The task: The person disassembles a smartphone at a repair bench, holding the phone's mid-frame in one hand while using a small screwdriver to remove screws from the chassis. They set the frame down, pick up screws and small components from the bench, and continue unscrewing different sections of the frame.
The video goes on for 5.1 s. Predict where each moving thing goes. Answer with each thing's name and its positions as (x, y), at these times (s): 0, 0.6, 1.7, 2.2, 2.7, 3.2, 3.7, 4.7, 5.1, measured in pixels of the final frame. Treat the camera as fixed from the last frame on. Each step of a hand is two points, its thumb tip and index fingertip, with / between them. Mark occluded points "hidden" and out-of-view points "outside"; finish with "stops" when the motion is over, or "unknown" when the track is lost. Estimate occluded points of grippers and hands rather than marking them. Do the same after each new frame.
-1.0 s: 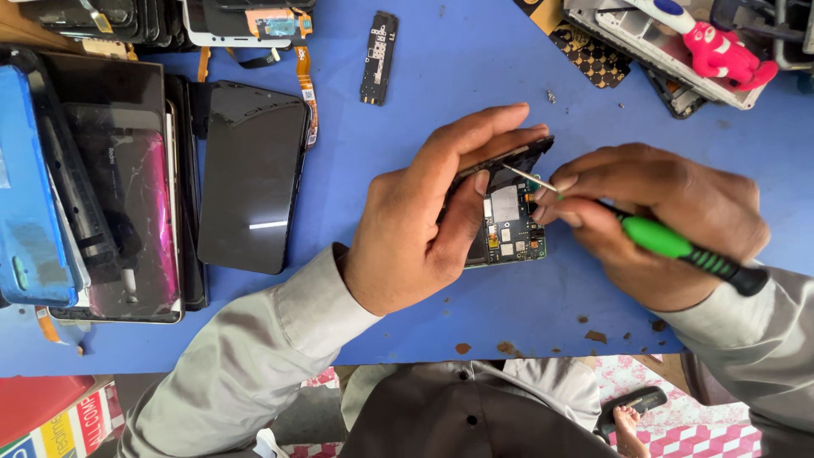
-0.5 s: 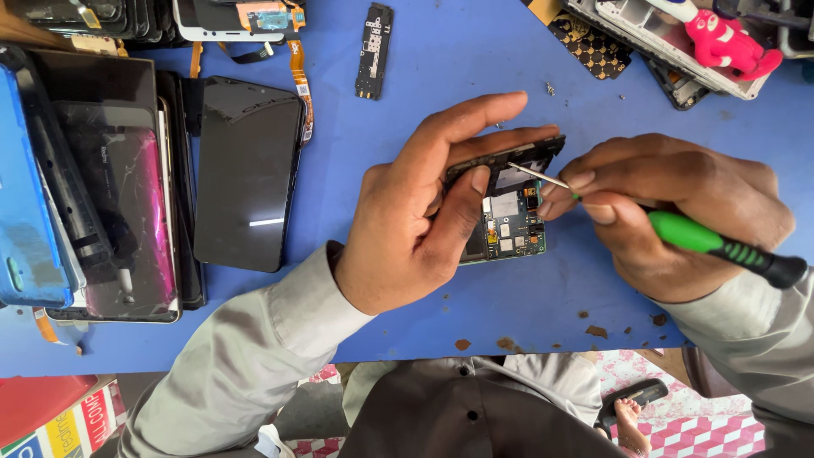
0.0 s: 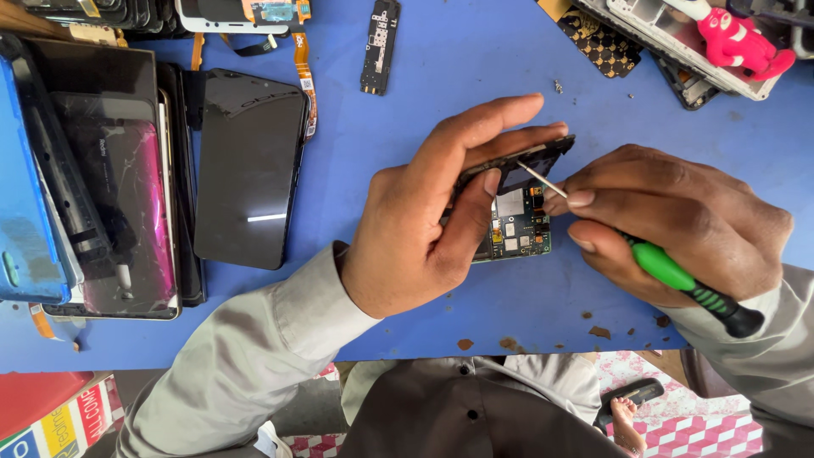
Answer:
green and black screwdriver: (661, 266) (683, 230) (752, 204) (749, 166) (715, 164) (676, 190) (699, 196) (744, 157) (695, 161)
black phone mid-frame cover: (519, 165) (519, 159) (520, 166) (431, 111) (431, 125) hidden hidden (432, 125) (429, 122)
left hand: (482, 177)/(512, 107) (479, 178)/(518, 114) (478, 162)/(505, 103) (410, 97)/(424, 73) (417, 108)/(411, 90) (498, 167)/(485, 124) (474, 152)/(479, 142) (449, 142)/(424, 86) (414, 157)/(408, 99)
right hand: (559, 220)/(590, 192) (577, 198)/(580, 179) (675, 172)/(619, 172) (679, 119)/(668, 115) (636, 124)/(630, 111) (598, 167)/(581, 139) (630, 168)/(591, 148) (686, 88)/(710, 60) (623, 103)/(663, 75)

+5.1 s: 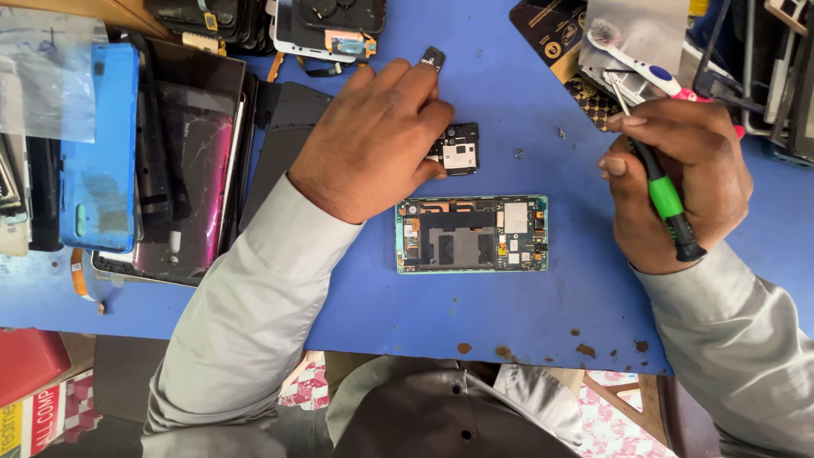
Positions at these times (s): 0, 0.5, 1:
green and black screwdriver: (664, 196) (654, 202) (628, 251)
black phone mid-frame cover: (454, 149) (456, 152) (530, 140)
left hand: (437, 176)/(440, 127) (438, 167)/(437, 124) (500, 153)/(511, 124)
right hand: (610, 146)/(641, 130) (597, 155)/(627, 135) (579, 199)/(613, 179)

